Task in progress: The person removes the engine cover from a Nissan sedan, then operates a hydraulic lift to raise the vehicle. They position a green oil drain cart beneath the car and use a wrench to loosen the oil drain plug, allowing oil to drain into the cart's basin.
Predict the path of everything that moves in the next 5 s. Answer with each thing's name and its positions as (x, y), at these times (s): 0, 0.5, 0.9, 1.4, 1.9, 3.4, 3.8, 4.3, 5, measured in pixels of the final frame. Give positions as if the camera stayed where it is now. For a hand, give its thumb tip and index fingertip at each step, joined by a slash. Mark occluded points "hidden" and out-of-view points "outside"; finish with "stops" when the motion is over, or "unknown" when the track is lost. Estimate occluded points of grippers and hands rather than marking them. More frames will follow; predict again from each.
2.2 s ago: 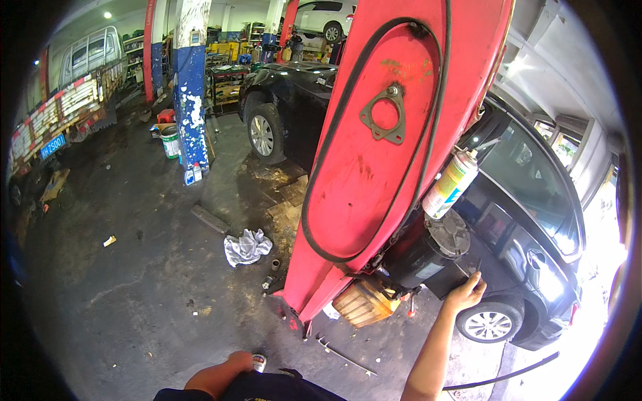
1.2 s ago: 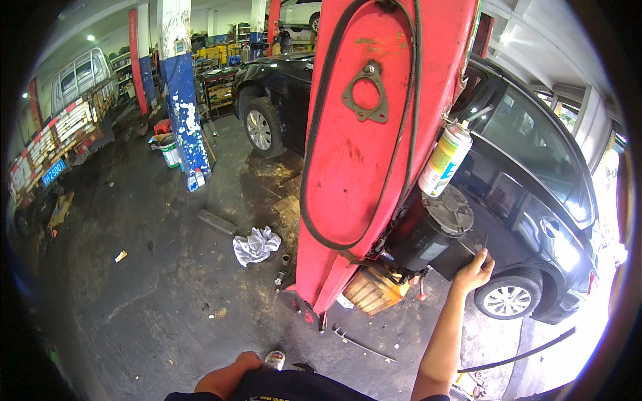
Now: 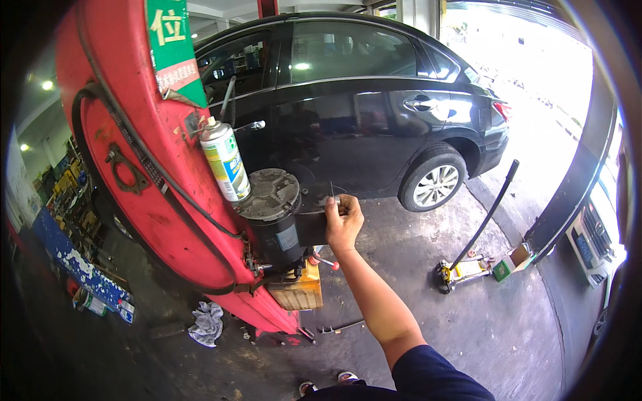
black Nissan sedan: (316, 120) (316, 120) (309, 121) (291, 124) (171, 158) (182, 149) (180, 145) stops
right hand: (329, 200)/(336, 203) (325, 201)/(336, 202) (323, 202)/(335, 202) (337, 198)/(339, 200) (352, 183)/(358, 190) (362, 177)/(372, 181) stops

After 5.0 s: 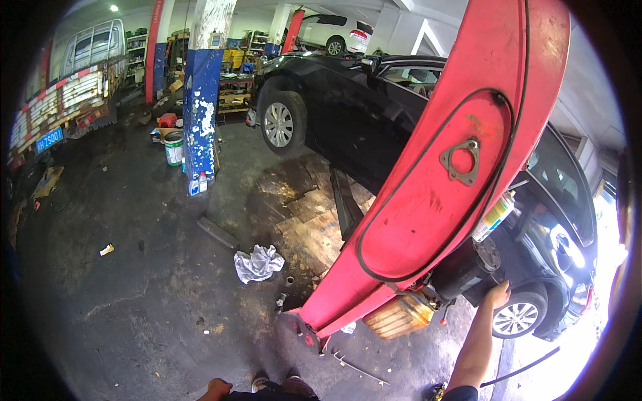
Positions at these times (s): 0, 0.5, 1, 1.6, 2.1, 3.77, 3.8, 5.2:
black Nissan sedan: (386, 127) (386, 125) (385, 123) (385, 120) (386, 118) (390, 107) (390, 105) (538, 190)
left hand: (232, 383)/(228, 386) (231, 384)/(228, 388) (232, 384)/(227, 388) (233, 384)/(229, 387) (234, 384)/(228, 388) (233, 386)/(229, 387) (232, 386)/(229, 387) (251, 346)/(246, 344)

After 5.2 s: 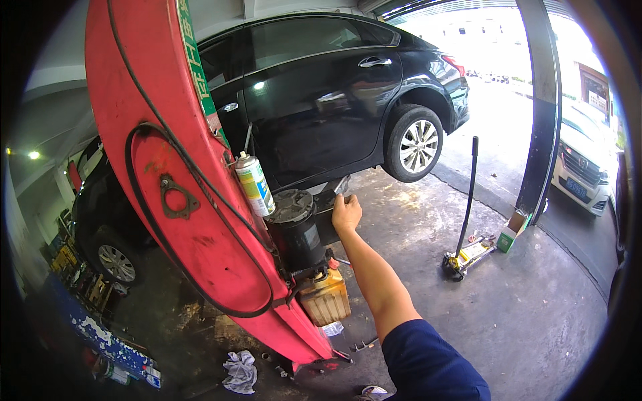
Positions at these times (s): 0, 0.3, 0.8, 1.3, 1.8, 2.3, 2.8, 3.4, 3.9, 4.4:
black Nissan sedan: (286, 115) (285, 113) (275, 113) (265, 112) (263, 117) (261, 114) (273, 108) (282, 98) (280, 93) (277, 92)
right hand: (339, 194)/(345, 202) (340, 194)/(345, 204) (341, 194)/(345, 203) (342, 193)/(346, 203) (343, 193)/(348, 202) (344, 192)/(349, 199) (348, 190)/(353, 197) (350, 188)/(358, 192) stops

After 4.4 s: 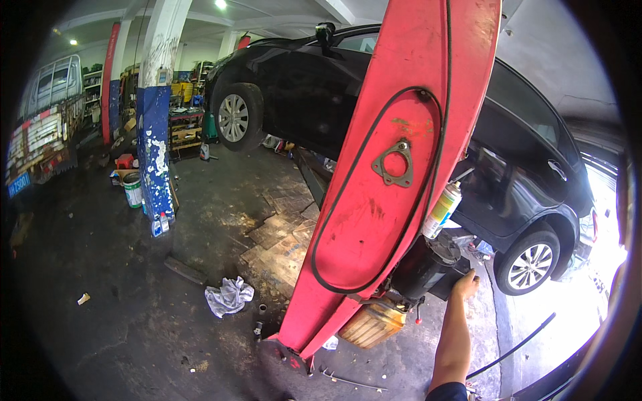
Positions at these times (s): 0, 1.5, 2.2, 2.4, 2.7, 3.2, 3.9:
black Nissan sedan: (490, 150) (484, 142) (487, 143) (487, 142) (485, 141) (481, 145) (485, 133)

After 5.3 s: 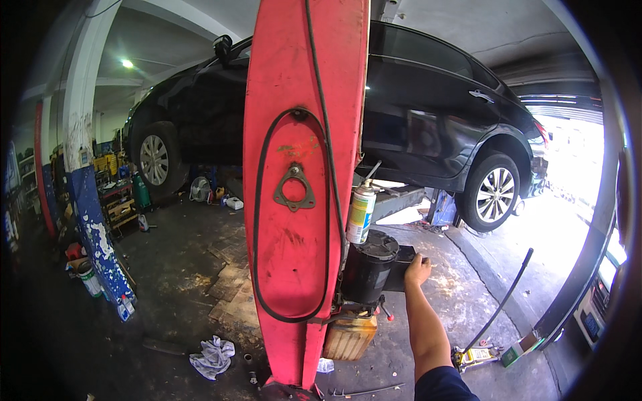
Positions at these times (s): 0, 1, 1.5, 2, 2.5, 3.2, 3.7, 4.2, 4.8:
black Nissan sedan: (391, 110) (391, 107) (391, 105) (392, 103) (392, 102) (392, 102) (394, 98) stops

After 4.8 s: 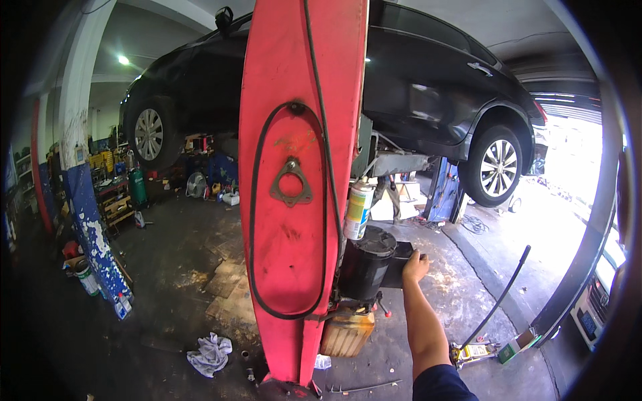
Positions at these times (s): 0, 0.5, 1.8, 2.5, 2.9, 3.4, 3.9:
black Nissan sedan: (389, 84) (390, 80) (392, 77) (392, 76) (393, 75) (402, 79) (247, 72)

